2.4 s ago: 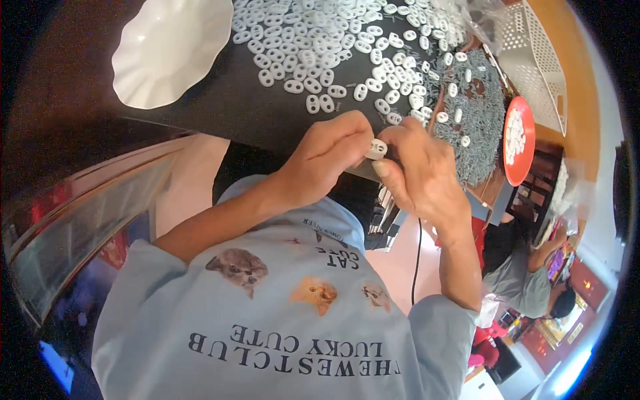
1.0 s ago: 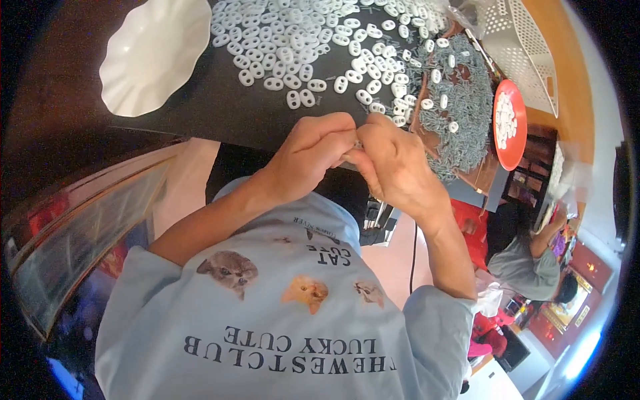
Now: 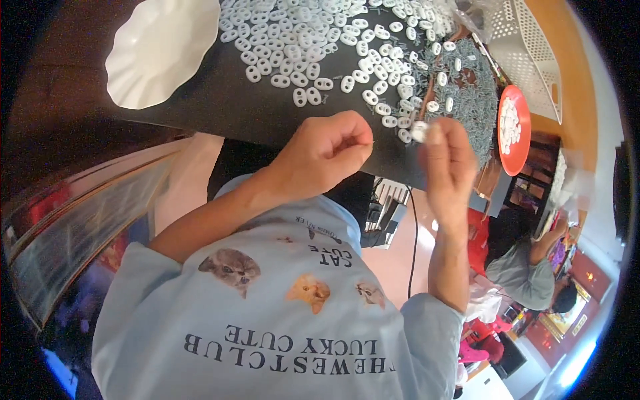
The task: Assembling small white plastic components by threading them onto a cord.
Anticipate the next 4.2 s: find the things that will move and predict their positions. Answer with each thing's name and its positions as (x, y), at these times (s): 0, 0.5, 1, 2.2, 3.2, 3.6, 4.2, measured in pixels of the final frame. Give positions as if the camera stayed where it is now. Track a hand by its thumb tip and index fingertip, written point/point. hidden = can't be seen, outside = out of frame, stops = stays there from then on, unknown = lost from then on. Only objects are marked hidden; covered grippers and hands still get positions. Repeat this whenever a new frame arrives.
white plastic cord lock insert: hidden hidden hidden (350, 27) (368, 131) (366, 154) (383, 167)
left hand: (366, 152)/(362, 152) (363, 153)/(357, 154) (363, 155)/(360, 153) (364, 157)/(361, 151) (359, 127)/(356, 138) (361, 138)/(352, 163) (374, 179)/(372, 177)
right hand: (435, 130)/(426, 134) (520, 129)/(517, 133) (367, 58)/(376, 49) (362, 39)/(351, 26) (371, 141)/(377, 138) (366, 163)/(380, 149) (391, 168)/(395, 169)

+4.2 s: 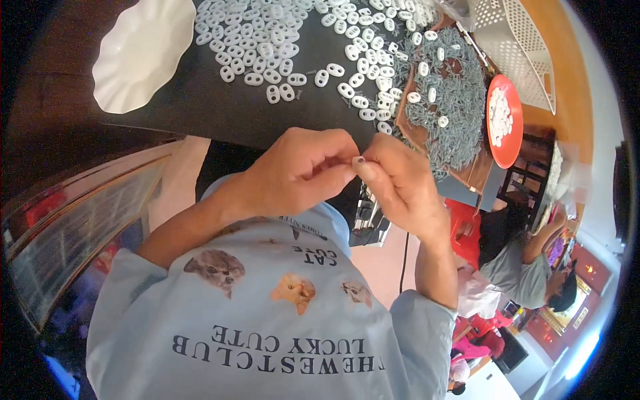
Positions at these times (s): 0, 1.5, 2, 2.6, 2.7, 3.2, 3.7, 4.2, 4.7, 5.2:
white plastic cord lock insert: (358, 160) (356, 152) (355, 152) (355, 151) (354, 151) (355, 153) (356, 152) (359, 147) (358, 136) (350, 122)
left hand: (349, 174)/(348, 171) (351, 150)/(346, 161) (349, 149)/(344, 160) (350, 149)/(344, 159) (349, 149)/(343, 159) (349, 149)/(344, 160) (350, 149)/(344, 160) (355, 146)/(350, 157) (353, 129)/(357, 142) (344, 114)/(345, 133)
right hand: (367, 161)/(372, 162) (425, 180)/(461, 140) (434, 141)/(462, 99) (464, 96)/(474, 80) (472, 119)/(477, 108) (442, 191)/(443, 184) (438, 184)/(441, 181) (434, 176)/(437, 172) (371, 142)/(377, 135) (375, 136)/(366, 120)

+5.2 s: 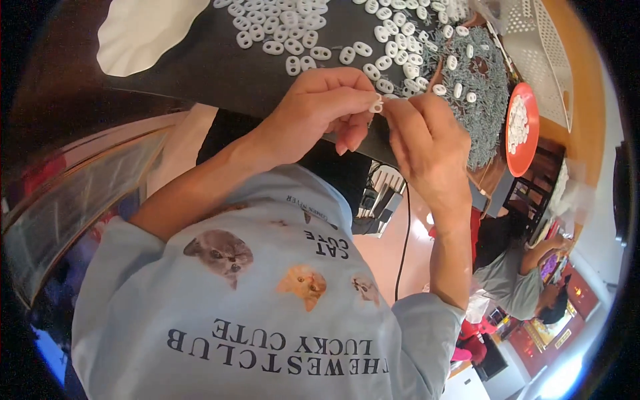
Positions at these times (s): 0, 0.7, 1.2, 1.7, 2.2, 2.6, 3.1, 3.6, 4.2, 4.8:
small grey metal spring: hidden (405, 106) (395, 106) (392, 107) (390, 108) (389, 109) (386, 108) (383, 107) hidden hidden
left hand: (371, 94)/(369, 115) (380, 106)/(383, 118) (380, 108)/(380, 122) (377, 107)/(371, 125) (374, 105)/(374, 120) (372, 105)/(370, 123) (373, 105)/(372, 120) (372, 105)/(370, 122) (374, 105)/(371, 121) (369, 94)/(367, 110)
right hand: (398, 124)/(392, 105) (412, 108)/(413, 111) (400, 107)/(404, 110) (390, 100)/(395, 111) (389, 102)/(393, 113) (397, 108)/(399, 114) (384, 104)/(389, 114) (391, 107)/(391, 113) (387, 106)/(391, 114) (386, 8)/outside

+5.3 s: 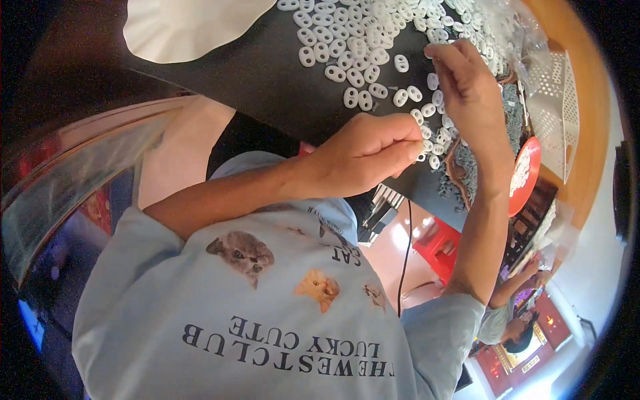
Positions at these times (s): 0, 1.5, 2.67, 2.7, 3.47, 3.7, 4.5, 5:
white oval cord lock shell: hidden (411, 63) (450, 113) (448, 120) (437, 140) (440, 142) (445, 143) (434, 144)
right hand: (441, 64)/(433, 52) (422, 60)/(424, 45) (456, 108)/(452, 115) (457, 113)/(452, 122) (444, 134)/(440, 144) (448, 135)/(443, 142) (450, 138)/(447, 148) (441, 139)/(439, 147)

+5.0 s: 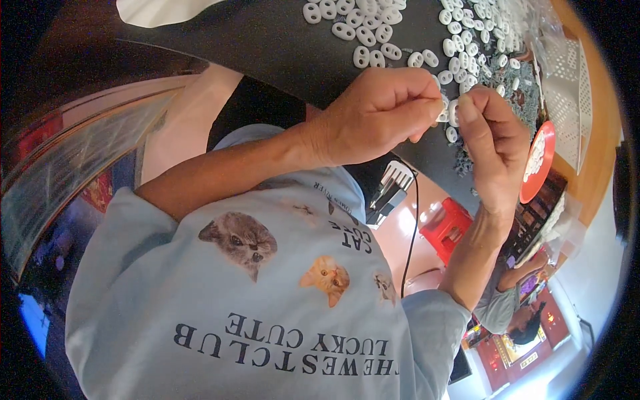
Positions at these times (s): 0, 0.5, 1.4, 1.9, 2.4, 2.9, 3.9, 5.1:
white plastic cord lock insert: (441, 112) (442, 112) (442, 123) (442, 132) (440, 137) (442, 137) (438, 141) (434, 145)
white oval cord lock shell: (454, 112) (450, 111) (452, 121) (451, 128) (447, 135) (449, 136) (444, 139) (436, 144)
left hand: (437, 111)/(422, 127) (436, 111)/(424, 128) (439, 105)/(433, 126) (446, 119)/(438, 129) (445, 123)/(435, 135) (448, 125)/(435, 138) (441, 130)/(430, 144) (434, 133)/(412, 145)
right hand: (463, 106)/(460, 116) (456, 104)/(451, 113) (434, 133)/(453, 112) (437, 140)/(456, 117) (435, 143)/(454, 122) (439, 141)/(453, 124) (419, 147)/(448, 127) (418, 148)/(434, 128)

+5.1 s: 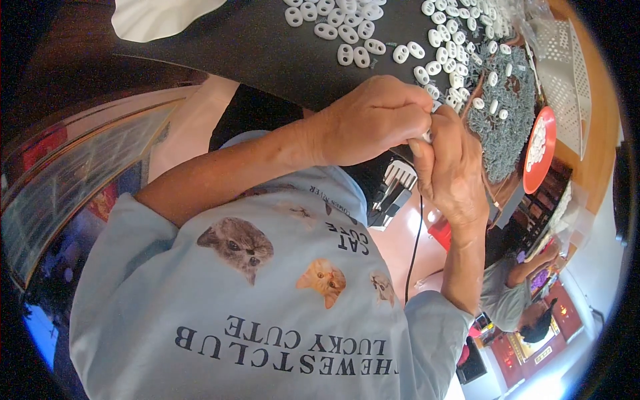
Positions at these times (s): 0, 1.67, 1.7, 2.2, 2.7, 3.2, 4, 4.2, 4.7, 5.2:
white plastic cord lock insert: (426, 136) (431, 124) (430, 124) hidden hidden hidden (432, 129) (431, 131) (452, 141) hidden
white oval cord lock shell: (428, 135) (439, 118) (438, 117) (431, 127) hidden hidden (437, 130) (436, 131) (457, 141) hidden
left hand: (424, 123)/(403, 137) (437, 110)/(419, 128) (437, 110)/(419, 128) (436, 117)/(419, 135) (435, 123)/(407, 143) (426, 124)/(404, 145) (431, 138)/(427, 136) (424, 139)/(421, 137) (412, 136)/(407, 139) (405, 135)/(400, 138)
right hand: (411, 141)/(425, 120) (442, 136)/(428, 131) (441, 136)/(428, 131) (406, 131)/(433, 118) (403, 138)/(428, 131) (400, 138)/(423, 129) (447, 135)/(438, 136) (444, 139)/(439, 141) (466, 151)/(462, 151) (548, 167)/(540, 173)

